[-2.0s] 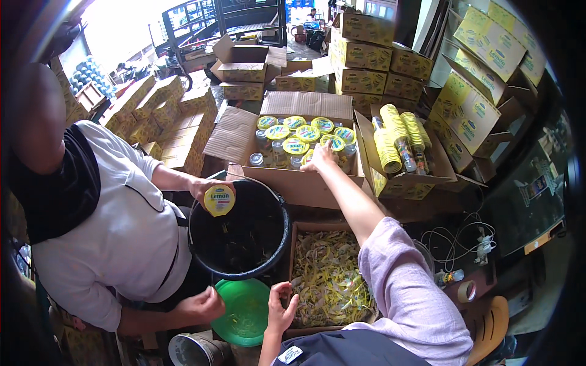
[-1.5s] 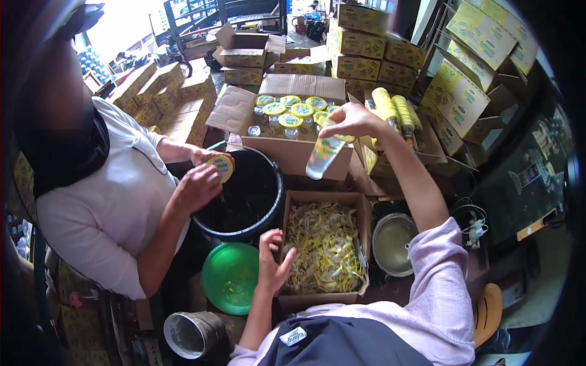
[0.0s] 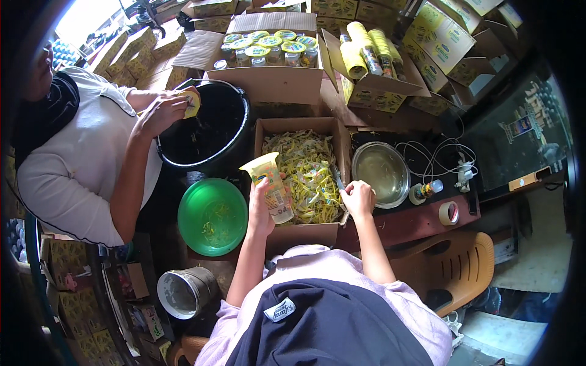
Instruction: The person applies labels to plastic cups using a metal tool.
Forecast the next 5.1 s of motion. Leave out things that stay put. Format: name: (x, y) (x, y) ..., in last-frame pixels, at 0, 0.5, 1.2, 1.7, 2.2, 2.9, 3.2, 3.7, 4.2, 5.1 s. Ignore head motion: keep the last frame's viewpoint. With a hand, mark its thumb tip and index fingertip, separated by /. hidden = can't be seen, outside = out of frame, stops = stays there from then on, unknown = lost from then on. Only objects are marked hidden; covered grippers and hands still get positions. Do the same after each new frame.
clear plastic cup with yellow rim: (270, 187) (276, 189) (281, 198) (280, 199) (278, 191) (281, 188) (281, 188) (283, 188) (285, 188) (274, 186)
small metal knife: (339, 181) (344, 175) (342, 180) (318, 184) (285, 189) (288, 185) (288, 185) (292, 187) (291, 186) (304, 194)
left hand: (265, 180)/(271, 173) (277, 182)/(274, 172) (290, 205)/(282, 183) (302, 207)/(275, 182) (300, 196)/(271, 174) (303, 196)/(275, 171) (304, 197)/(276, 171) (304, 197)/(275, 171) (303, 196)/(276, 172) (293, 194)/(267, 172)
right hand: (343, 190)/(349, 192) (353, 183)/(356, 186) (345, 187)/(345, 173) (335, 193)/(332, 182) (311, 205)/(296, 194) (315, 202)/(299, 190) (317, 205)/(301, 192) (321, 205)/(302, 192) (316, 202)/(299, 190) (335, 209)/(318, 197)

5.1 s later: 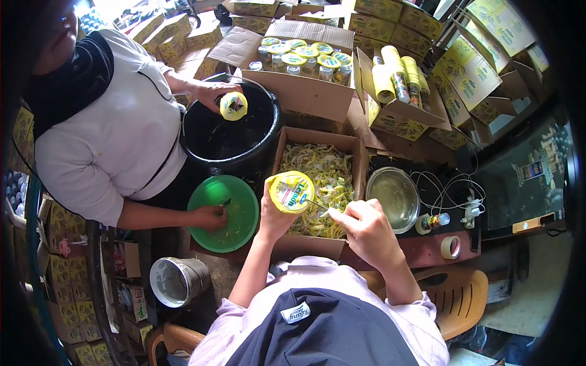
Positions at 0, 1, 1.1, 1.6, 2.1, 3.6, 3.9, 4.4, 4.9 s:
clear plastic cup with yellow rim: (292, 194) (310, 215) (310, 214) (310, 216) (311, 216) (273, 139) (271, 123) (264, 117) (249, 93)
small metal knife: (321, 208) (320, 211) (319, 212) (318, 215) (321, 216) (363, 207) stops
left hand: (309, 205)/(288, 179) (317, 239)/(321, 203) (318, 240)/(322, 204) (318, 241)/(322, 202) (318, 241)/(321, 202) (254, 127)/(262, 117) (243, 114)/(259, 108) (238, 115)/(252, 106) (233, 99)/(242, 84)
right hand: (348, 227)/(335, 213) (350, 215)/(333, 211) (350, 216)/(332, 212) (349, 221)/(329, 218) (351, 220)/(333, 217) (373, 215)/(372, 208) stops

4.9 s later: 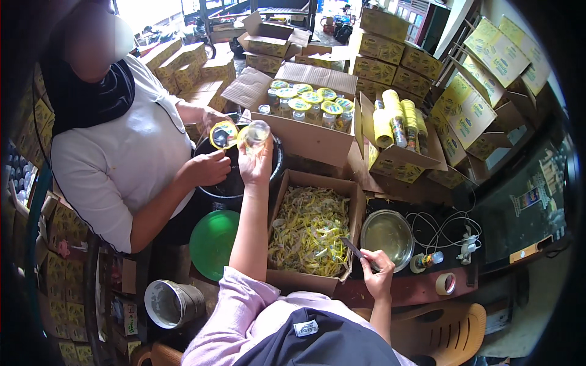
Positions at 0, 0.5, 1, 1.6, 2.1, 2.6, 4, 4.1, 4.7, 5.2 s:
clear plastic cup with yellow rim: (255, 136) (257, 154) (256, 162) (251, 161) (252, 167) (254, 180) (310, 229) (311, 230) (315, 233) (323, 248)
small metal knife: (354, 250) (349, 248) (341, 246) (353, 240) (358, 238) (364, 241) (325, 222) (326, 222) (333, 225) (340, 237)
left hand: (239, 140)/(249, 127) (243, 152)/(258, 141) (246, 161)/(257, 151) (238, 163)/(252, 151) (241, 169)/(258, 158) (243, 178)/(259, 169) (315, 249)/(303, 214) (315, 250)/(303, 213) (318, 254)/(307, 218) (322, 273)/(327, 229)
right hand: (363, 259)/(364, 252) (359, 257)/(360, 250) (352, 256)/(352, 249) (360, 251)/(363, 242) (362, 252)/(366, 242) (363, 248)/(367, 237) (346, 229)/(340, 222) (344, 230)/(339, 223) (352, 233)/(346, 227) (348, 242)/(345, 237)

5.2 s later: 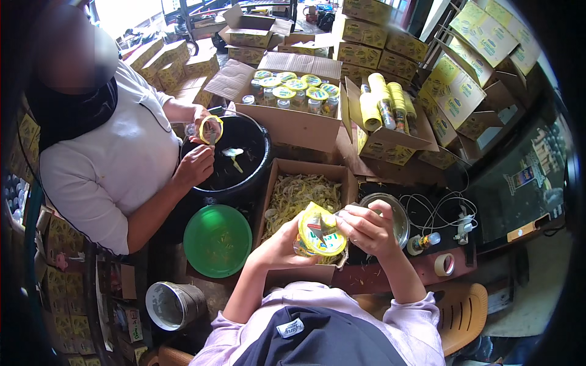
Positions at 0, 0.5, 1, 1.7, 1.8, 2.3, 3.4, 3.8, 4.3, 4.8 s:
clear plastic cup with yellow rim: (318, 234) (320, 214) (312, 215) (318, 224) (318, 225) (319, 230) (320, 242) (318, 216) (325, 228) (327, 239)
small metal knife: (333, 222) (340, 205) (337, 205) (339, 208) (338, 210) (329, 219) (335, 219) (335, 209) (341, 214) (341, 223)
left hand: (318, 260)/(320, 215) (322, 238)/(309, 198) (320, 234)/(302, 199) (321, 245)/(309, 206) (321, 247)/(310, 208) (325, 255)/(323, 210) (317, 265)/(326, 229) (320, 241)/(306, 203) (330, 245)/(322, 210) (323, 270)/(334, 226)
right hand: (342, 227)/(338, 222) (347, 214)/(345, 212) (346, 217)/(340, 211) (349, 220)/(342, 214) (348, 220)/(341, 215) (346, 222)/(341, 216) (343, 227)/(337, 222) (350, 217)/(343, 210) (351, 220)/(346, 216) (354, 226)/(352, 226)

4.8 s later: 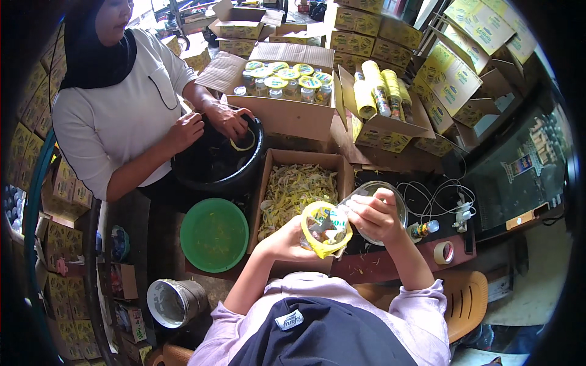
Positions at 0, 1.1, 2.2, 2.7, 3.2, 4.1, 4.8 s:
clear plastic cup with yellow rim: (324, 230) (324, 215) (334, 227) (333, 238) (322, 236) (324, 240) (313, 233)
small metal knife: (338, 212) (345, 202) (348, 220) (347, 226) (335, 219) (338, 221) (331, 207)
left hand: (321, 261)/(331, 216) (326, 230)/(313, 196) (335, 248)/(334, 211) (330, 266)/(340, 224) (317, 267)/(329, 218) (321, 268)/(339, 235) (310, 259)/(327, 231)

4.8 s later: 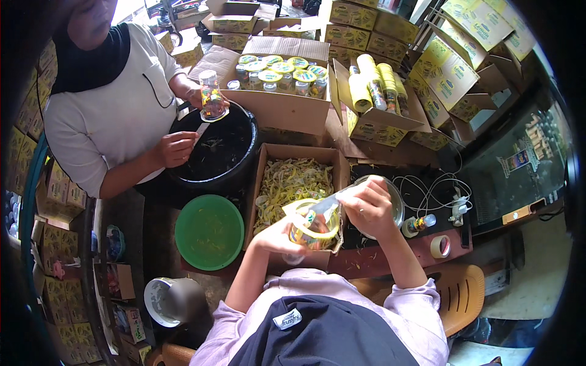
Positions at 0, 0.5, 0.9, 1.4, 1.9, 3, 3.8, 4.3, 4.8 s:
clear plastic cup with yellow rim: (309, 230) (291, 200) (268, 188) (279, 191) (273, 197) (280, 206) stops
small metal knife: (328, 202) (318, 196) (336, 196) (303, 203) (361, 190) (367, 215) (376, 216) (392, 204) (350, 218)
left hand: (307, 256)/(324, 227) (291, 216)/(295, 186) (275, 201)/(281, 175) (281, 205)/(295, 186) (278, 212)/(268, 187) (287, 222)/(274, 196) stops
right hand: (346, 201)/(343, 200) (338, 205)/(331, 199) (339, 199)/(335, 195) (319, 211)/(312, 205) (362, 201)/(364, 197) (366, 219)/(373, 207) (382, 214)/(381, 201) (394, 208)/(391, 194) (353, 226)/(361, 217)

